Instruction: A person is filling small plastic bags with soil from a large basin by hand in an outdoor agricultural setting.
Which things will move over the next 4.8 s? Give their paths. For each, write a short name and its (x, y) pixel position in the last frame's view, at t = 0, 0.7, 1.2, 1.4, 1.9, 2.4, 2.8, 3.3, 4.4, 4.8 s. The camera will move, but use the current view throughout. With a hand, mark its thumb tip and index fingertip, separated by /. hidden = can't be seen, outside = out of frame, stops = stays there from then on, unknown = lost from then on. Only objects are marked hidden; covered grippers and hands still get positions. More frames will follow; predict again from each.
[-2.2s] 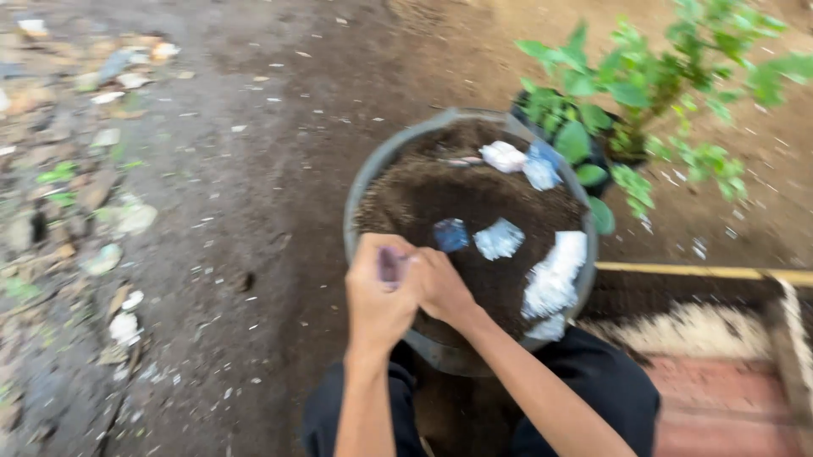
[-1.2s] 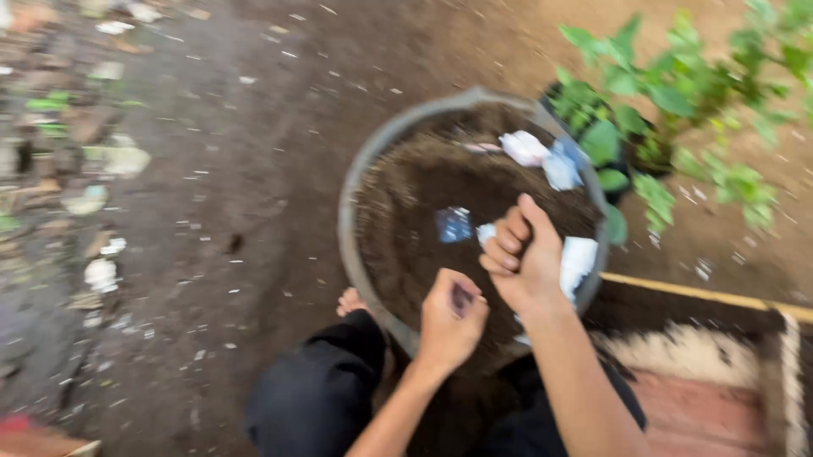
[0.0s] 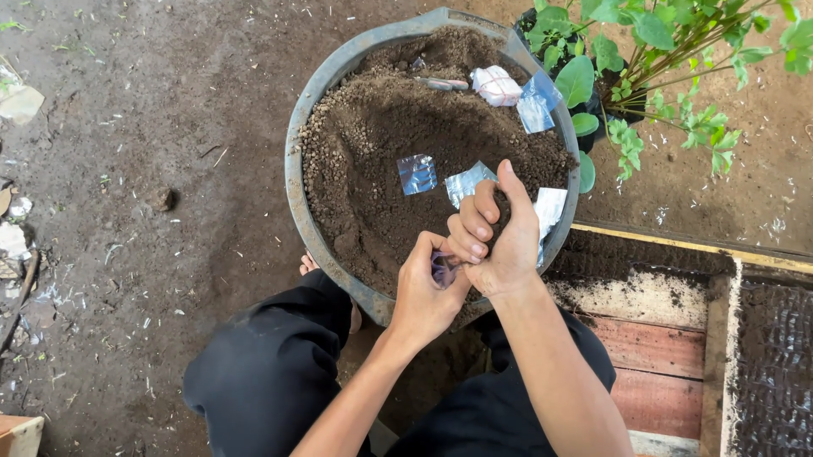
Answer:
small clear plastic bag: (442, 268) (441, 257) (432, 265) (429, 265) (425, 263) (426, 262) (427, 262) (428, 262) (424, 258) (399, 243)
left hand: (467, 269)/(453, 265) (460, 247)/(451, 239) (381, 236)/(444, 235) (369, 237)/(428, 229) (363, 237)/(420, 226) (360, 235)/(419, 225) (361, 235)/(418, 226) (362, 239)/(419, 227) (359, 238)/(415, 225) (368, 227)/(391, 215)
right hand: (509, 162)/(494, 220) (520, 159)/(515, 211) (506, 169)/(493, 220) (503, 171)/(486, 222) (487, 174)/(475, 227) (495, 172)/(481, 224) (506, 171)/(490, 222) (500, 170)/(490, 222) (481, 168)/(482, 207) (417, 200)/(427, 237)

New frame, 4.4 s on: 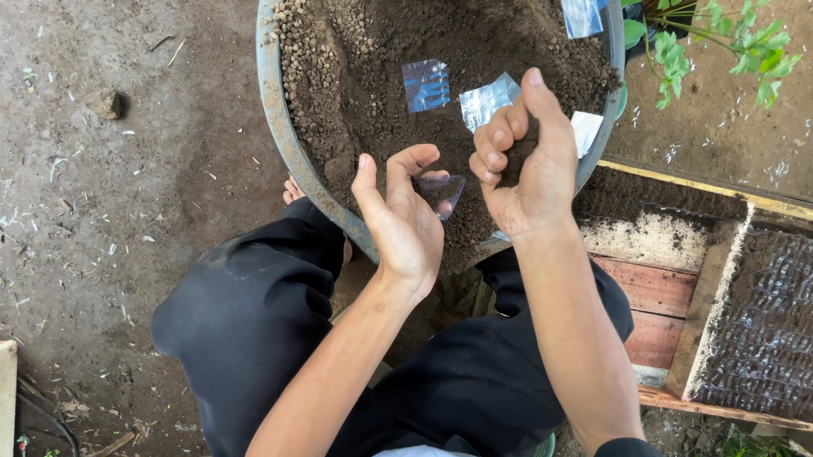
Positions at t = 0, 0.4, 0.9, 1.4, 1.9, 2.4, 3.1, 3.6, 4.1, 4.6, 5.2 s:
small clear plastic bag: (440, 194) (411, 174) (409, 159) (426, 159) (431, 161) (444, 183) (447, 192) (446, 190) (447, 188) (448, 187) (454, 186)
left hand: (360, 165)/(430, 152) (372, 152)/(400, 136) (402, 177)/(386, 123) (409, 191)/(403, 109) (384, 144)/(437, 147) (411, 145)/(458, 180) (410, 155)/(461, 183) (407, 157)/(452, 176) (394, 161)/(452, 175) (385, 166)/(448, 178) (390, 161)/(452, 171)
right hand: (531, 77)/(524, 132) (437, 118)/(447, 168) (440, 135)/(426, 159) (457, 148)/(437, 151) (446, 147)/(432, 174) (560, 70)/(540, 143) (555, 84)/(529, 167) (557, 88)/(535, 166) (556, 91)/(525, 170) (569, 97)/(515, 171) (589, 90)/(555, 170)

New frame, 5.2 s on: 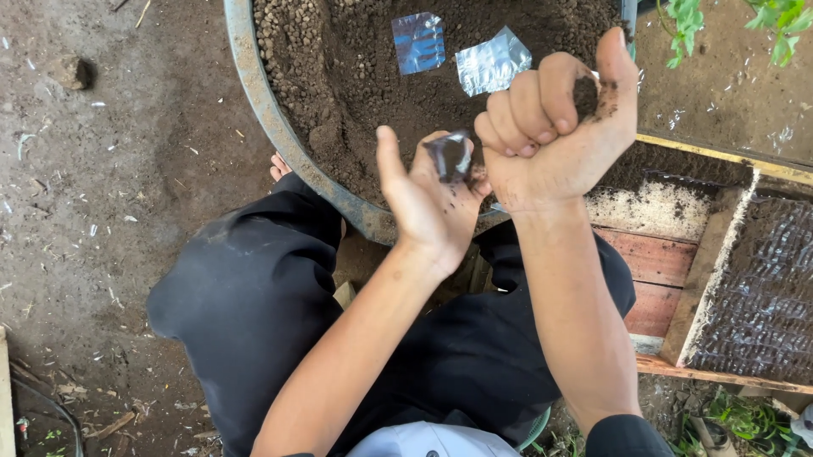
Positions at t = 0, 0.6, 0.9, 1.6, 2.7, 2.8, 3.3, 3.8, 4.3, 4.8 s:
small clear plastic bag: (451, 156) (451, 154) (453, 155) (448, 145) (461, 136) (462, 139) (539, 148) (689, 202) (662, 181) (665, 183)
left hand: (381, 130)/(449, 140) (386, 128)/(450, 143) (386, 136)/(448, 148) (376, 136)/(447, 127) (375, 124)/(461, 121) (377, 120)/(469, 113) (430, 114)/(491, 99) (494, 157)/(444, 73) (495, 160)/(430, 87) (497, 159)/(423, 91)
right hand: (610, 37)/(567, 134) (573, 37)/(553, 118) (576, 38)/(535, 119) (599, 51)/(536, 115) (458, 158)/(460, 119) (456, 159)/(452, 126) (528, 152)/(526, 125) (673, 210)/(680, 200) (654, 177)/(666, 175) (692, 189)/(668, 177)

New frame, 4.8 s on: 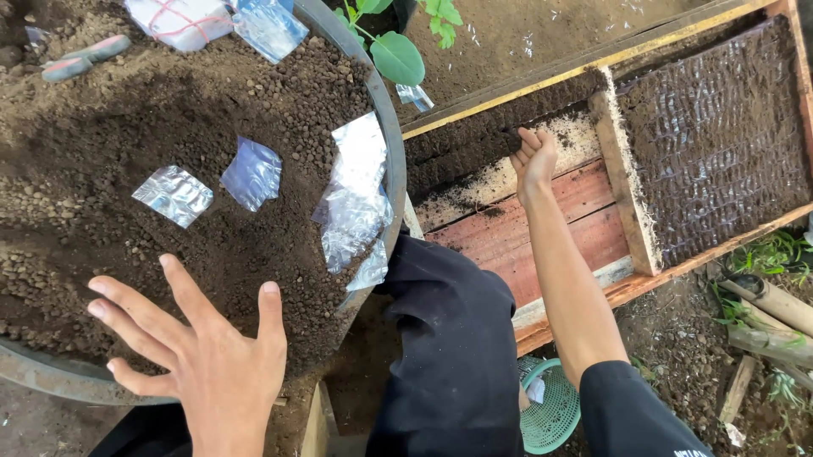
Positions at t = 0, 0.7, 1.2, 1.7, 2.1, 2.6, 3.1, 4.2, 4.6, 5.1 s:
small clear plastic bag: (173, 196) (173, 196) (173, 196) (194, 197) (133, 155) (98, 184) (211, 231) (180, 215) (194, 215) (176, 189)
left hand: (273, 282)/(163, 263) (270, 281)/(163, 264) (220, 311)/(137, 264) (176, 195)/(143, 187) (108, 162)/(139, 189) (53, 236)/(94, 233) (78, 268)/(164, 208) (164, 238)/(142, 236) (189, 254)/(163, 253) (96, 219)/outside
right hand: (540, 132)/(520, 128) (532, 135)/(516, 126) (546, 145)/(554, 140) (629, 150)/(560, 197) (278, 163)/(271, 177) (111, 206)/(116, 202) (159, 209)/(206, 237) (203, 239)/(177, 214) (211, 250)/(197, 240) (193, 221)/(194, 215)

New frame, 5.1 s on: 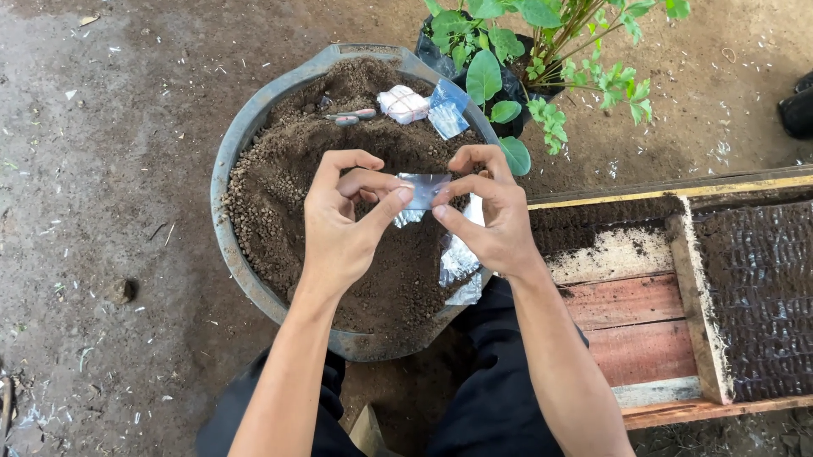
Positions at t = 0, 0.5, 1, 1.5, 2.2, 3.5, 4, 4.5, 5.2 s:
small clear plastic bag: (423, 192) (428, 190) (429, 181) (430, 182) (436, 182) (420, 180) (436, 176) (458, 152) (429, 189)
left hand: (411, 191)/(377, 163) (421, 188)/(397, 172) (419, 181)/(395, 164) (420, 187)/(393, 153) (427, 175)/(412, 150) (437, 187)/(432, 156) (466, 201)/(448, 156) (449, 185)/(453, 187) (409, 186)/(416, 156)
right hand: (435, 207)/(437, 204) (437, 202)/(437, 184) (435, 201)/(436, 179) (436, 193)/(437, 165) (441, 201)/(432, 178) (495, 207)/(434, 172) (540, 200)/(442, 167) (559, 184)/(476, 132) (488, 220)/(421, 178)

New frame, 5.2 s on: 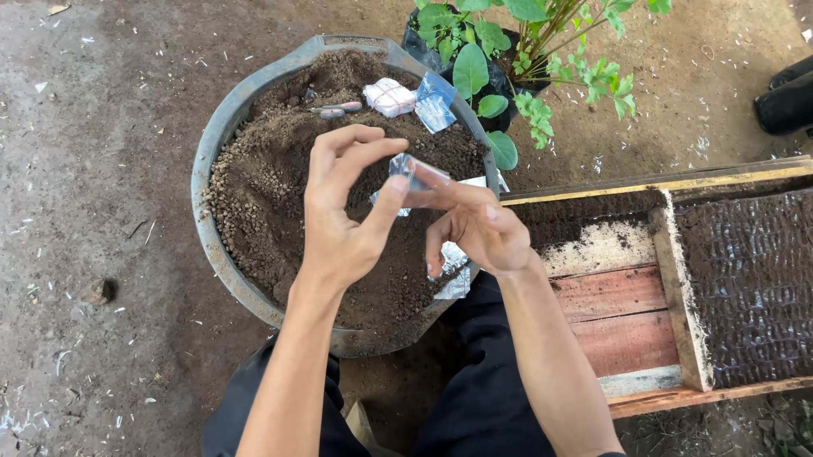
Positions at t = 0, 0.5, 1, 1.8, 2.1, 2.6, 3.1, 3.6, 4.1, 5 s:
small clear plastic bag: (418, 180) (398, 200) (399, 202) (366, 216) (264, 232) (124, 249) (217, 242) (338, 271) (355, 269) (360, 268)
left hand: (398, 177)/(404, 147) (411, 191)/(415, 182) (410, 193)/(410, 202) (351, 211)/(355, 199) (289, 224)/(285, 204) (178, 215)/(150, 202) (254, 222)/(241, 211) (346, 270)/(339, 259) (368, 271)/(361, 258) (373, 276)/(368, 257)
right hand: (478, 211)/(410, 170) (453, 225)/(389, 198) (431, 238)/(398, 237) (438, 230)/(379, 201) (459, 145)/(430, 136) (306, 158)/(323, 131) (273, 193)/(302, 203) (368, 159)/(379, 208) (374, 164)/(381, 217) (383, 163)/(384, 215)

